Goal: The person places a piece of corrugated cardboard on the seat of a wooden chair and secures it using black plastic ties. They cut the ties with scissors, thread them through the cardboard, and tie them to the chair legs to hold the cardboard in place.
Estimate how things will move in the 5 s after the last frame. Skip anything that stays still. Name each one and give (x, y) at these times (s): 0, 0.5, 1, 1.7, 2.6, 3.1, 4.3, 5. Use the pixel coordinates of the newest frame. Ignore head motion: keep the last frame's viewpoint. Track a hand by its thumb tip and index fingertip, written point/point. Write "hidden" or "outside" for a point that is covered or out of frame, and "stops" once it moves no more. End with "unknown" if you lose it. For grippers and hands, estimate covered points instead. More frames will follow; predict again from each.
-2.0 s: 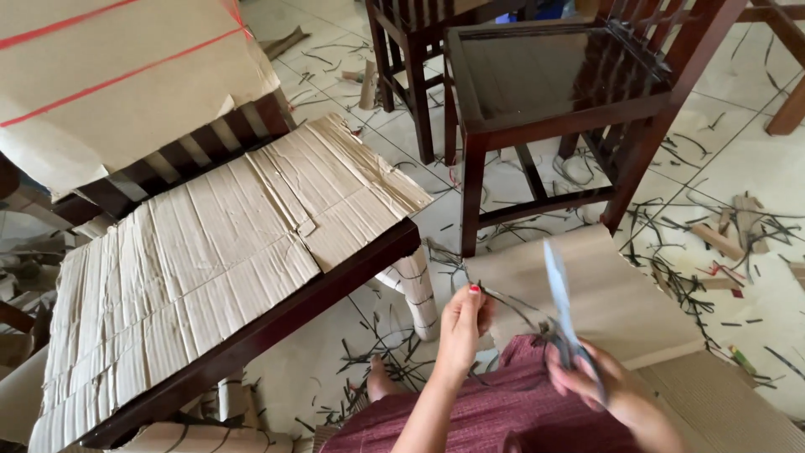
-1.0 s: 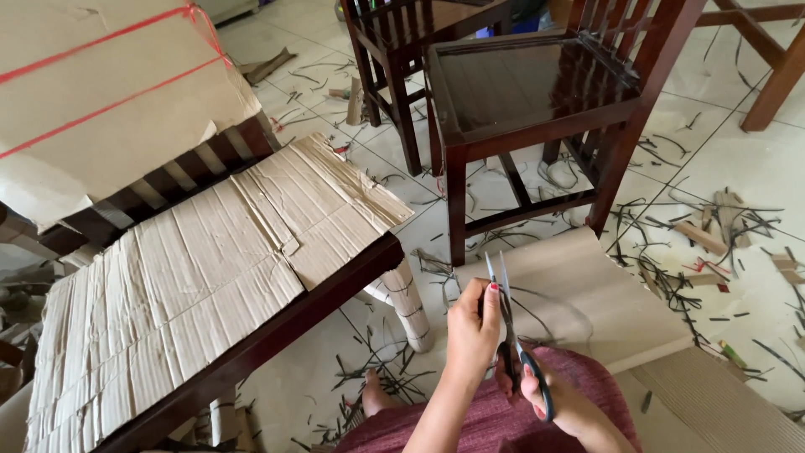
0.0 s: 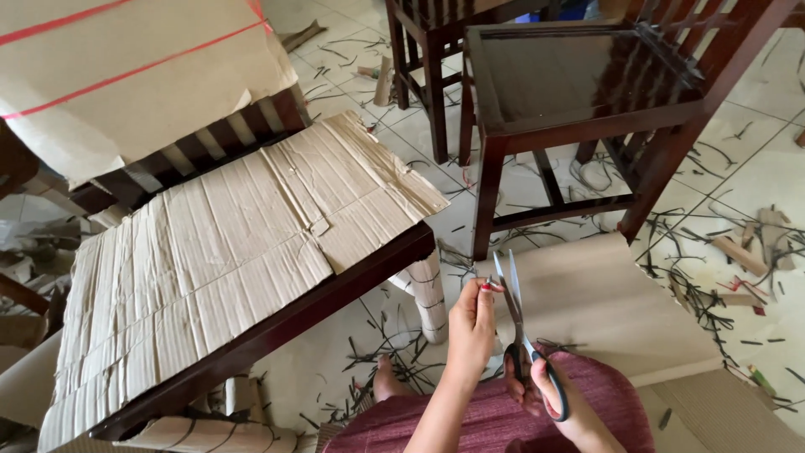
black-handled scissors: (523, 337) (528, 352) (491, 333) (540, 355) stops
long knotted black plastic tie: (493, 284) (480, 289) (481, 297) (504, 270) (517, 281) (525, 298) (545, 301) (534, 296)
left hand: (485, 287)/(502, 294) (478, 293)/(498, 307) (483, 298)/(484, 296) (516, 286)/(515, 260) (528, 308)/(529, 306) (529, 315)/(532, 309) (545, 321)/(543, 310) (533, 322)/(533, 303)
right hand: (540, 360)/(503, 374) (534, 379)/(521, 348) (485, 335)/(488, 358) (520, 306)/(520, 321) (538, 288)/(527, 267) (543, 321)/(540, 313) (537, 338)/(543, 328) (540, 328)/(545, 319)

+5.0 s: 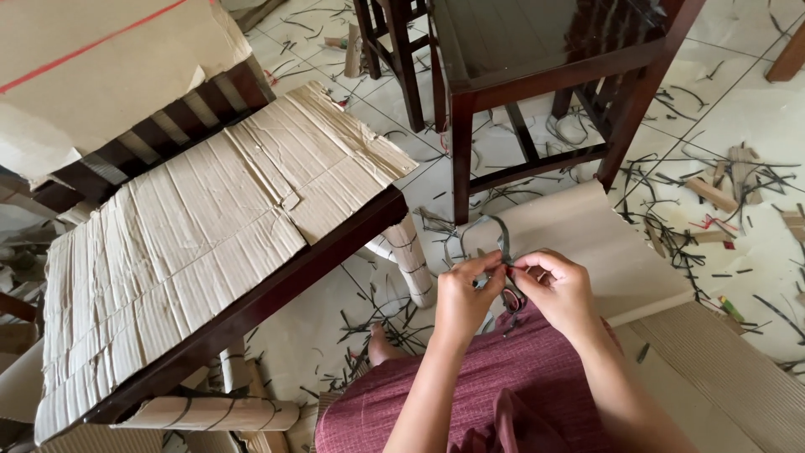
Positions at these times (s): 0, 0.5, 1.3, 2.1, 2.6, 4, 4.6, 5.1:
black-handled scissors: (511, 297) (511, 297) (511, 297) (511, 297) (511, 297) (511, 297) (494, 285) (505, 228)
long knotted black plastic tie: (503, 245) (495, 270) (489, 276) (530, 251) (522, 218) (445, 262) (445, 268) (453, 255)
left hand: (503, 270)/(502, 252) (449, 260)/(452, 258) (365, 313)/(365, 316) (431, 303)/(421, 272) (493, 272)/(501, 274) (416, 258)/(424, 264) (446, 266)/(434, 263) (452, 264)/(449, 254)
right hand: (511, 275)/(515, 266) (548, 240)/(545, 240) (615, 182)/(621, 168) (523, 149)/(524, 157) (573, 126)/(574, 132) (484, 271)/(478, 254) (491, 308)/(505, 309) (526, 256)/(533, 254)

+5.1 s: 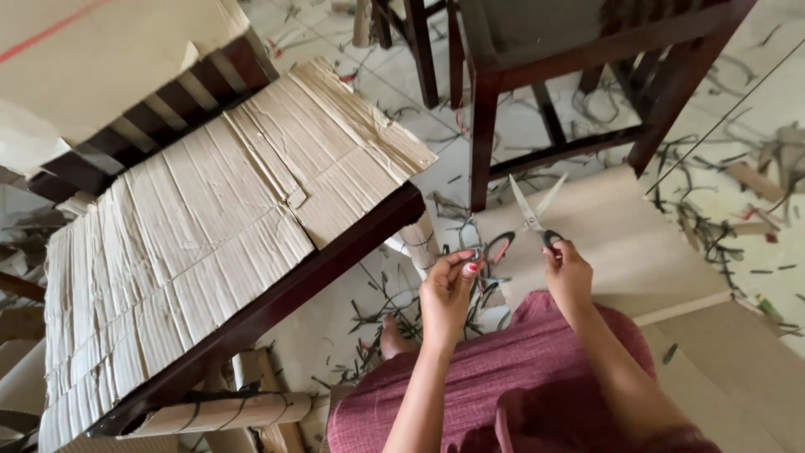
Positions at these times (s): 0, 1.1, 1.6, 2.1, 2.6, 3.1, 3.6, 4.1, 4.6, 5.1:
black-handled scissors: (531, 224) (549, 288) (553, 301) (551, 304) (555, 301) (511, 242) (484, 267) stops
long knotted black plastic tie: (473, 254) (505, 247) (515, 241) (517, 244) (498, 241) (498, 261) (485, 271) (464, 247) (516, 264) (428, 231)
left hand: (472, 264)/(469, 252) (499, 256)/(508, 241) (505, 260)/(516, 239) (506, 257)/(513, 243) (487, 263)/(512, 260) (492, 262)/(514, 245) (498, 268)/(518, 263) (457, 260)/(459, 217) (498, 295)/(479, 230) (296, 272)/(325, 290)
right hand: (549, 249)/(557, 247) (556, 324)/(548, 308) (532, 348)/(550, 322) (545, 338)/(554, 330) (562, 323)/(568, 345) (512, 274)/(518, 261) (487, 272)/(464, 213) (478, 273)/(468, 224) (525, 252)/(528, 255) (556, 205)/(544, 205)

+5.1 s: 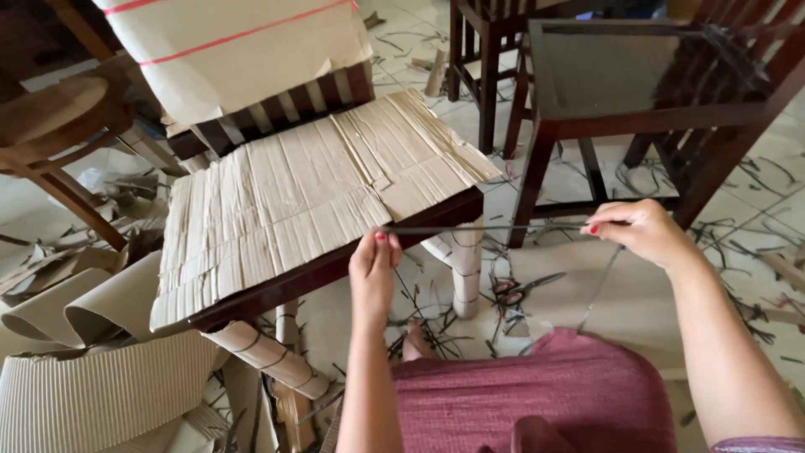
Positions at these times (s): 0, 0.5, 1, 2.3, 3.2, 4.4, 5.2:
long knotted black plastic tie: (484, 228) (417, 199) (255, 203) (309, 212) (319, 230) (321, 219) (314, 236)
left hand: (380, 232)/(398, 252) (300, 265)/(321, 276) (178, 321)/(197, 310) (188, 342)/(195, 335) (241, 382)/(239, 381) (395, 268)/(402, 276) (377, 289)/(382, 287)
right hand: (592, 233)/(582, 231) (540, 133)/(528, 132) (338, 93)/(339, 97) (334, 345)/(328, 345) (358, 291)/(355, 291) (475, 151)/(476, 150) (539, 204)/(538, 199)

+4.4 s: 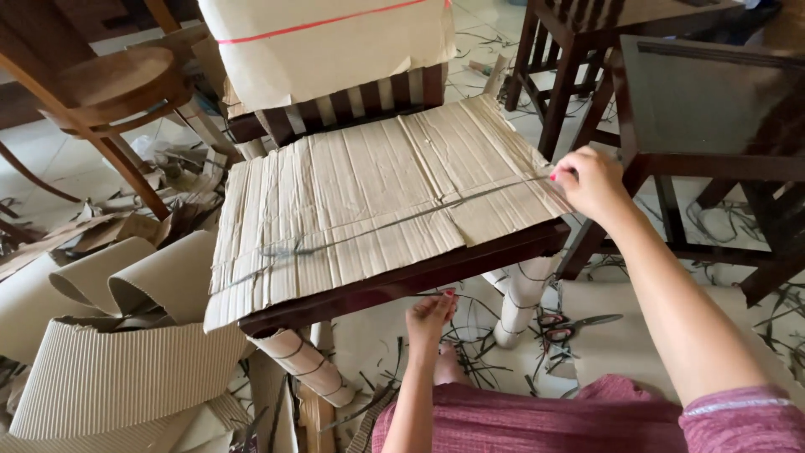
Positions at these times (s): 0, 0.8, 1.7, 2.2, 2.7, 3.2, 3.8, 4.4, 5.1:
long knotted black plastic tie: (377, 228) (365, 243) (357, 265) (362, 260) (358, 248) (365, 251) (359, 251) (368, 239) (386, 218)
flat brown corrugated cardboard sheet: (629, 337) (629, 337) (629, 337) (629, 337) (629, 337) (629, 337) (629, 337) (706, 349) outside
black plastic strip with shiny end: hidden hidden hidden (501, 334) (594, 384) (598, 346) (598, 346) (598, 346) hidden
short thin black plastic strip: hidden hidden hidden hidden hidden (542, 349) (619, 304) hidden hidden
left hand: (449, 291)/(455, 300) (424, 309)/(429, 307) (420, 317)/(420, 339) (419, 317)/(423, 318) (429, 329)/(433, 321) (430, 332)/(434, 327) (424, 332)/(429, 326) (425, 332)/(429, 324) (421, 319)/(424, 311)
right hand: (555, 177)/(556, 177) (633, 250)/(634, 245) (441, 362)/(428, 355) (533, 351)/(541, 347) (644, 394)/(634, 389) (535, 356)/(540, 359) (618, 329)/(619, 325) (710, 404)/(709, 432) outside

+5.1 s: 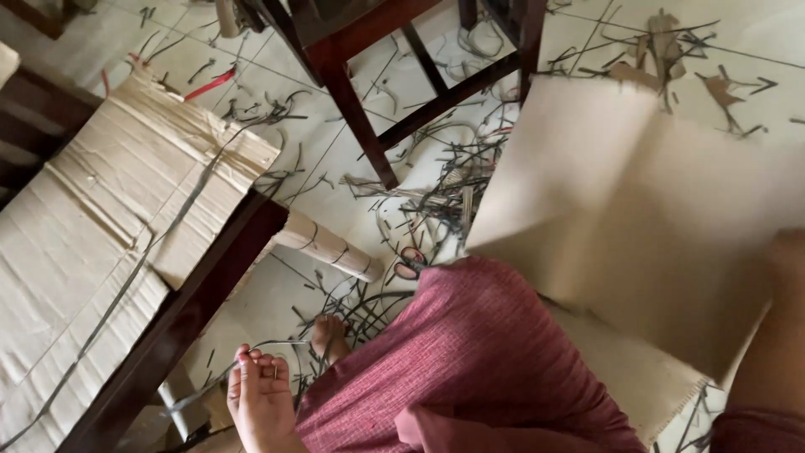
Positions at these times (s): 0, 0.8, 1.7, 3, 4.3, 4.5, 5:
long knotted black plastic tie: (113, 308) (137, 304) (134, 314) (97, 350) (118, 331) (102, 345) (78, 364)
flat brown corrugated cardboard sheet: (623, 214) (630, 246) stops
black plastic tie piece: hidden (472, 215) (451, 213) (276, 350) (275, 376) (277, 354) (203, 324)
left hand: (246, 362)/(246, 349) (248, 368)/(251, 356) (256, 362)/(259, 348) (263, 366)/(266, 349) (268, 366)/(278, 362) (265, 366)/(271, 368) (265, 386)/(272, 384)
right hand: (733, 218)/(743, 235) (475, 216)/(479, 206) (462, 219)/(453, 213) (305, 374)/(266, 367) (286, 404)/(281, 383) (280, 347)/(278, 347) (202, 342)/(202, 352)

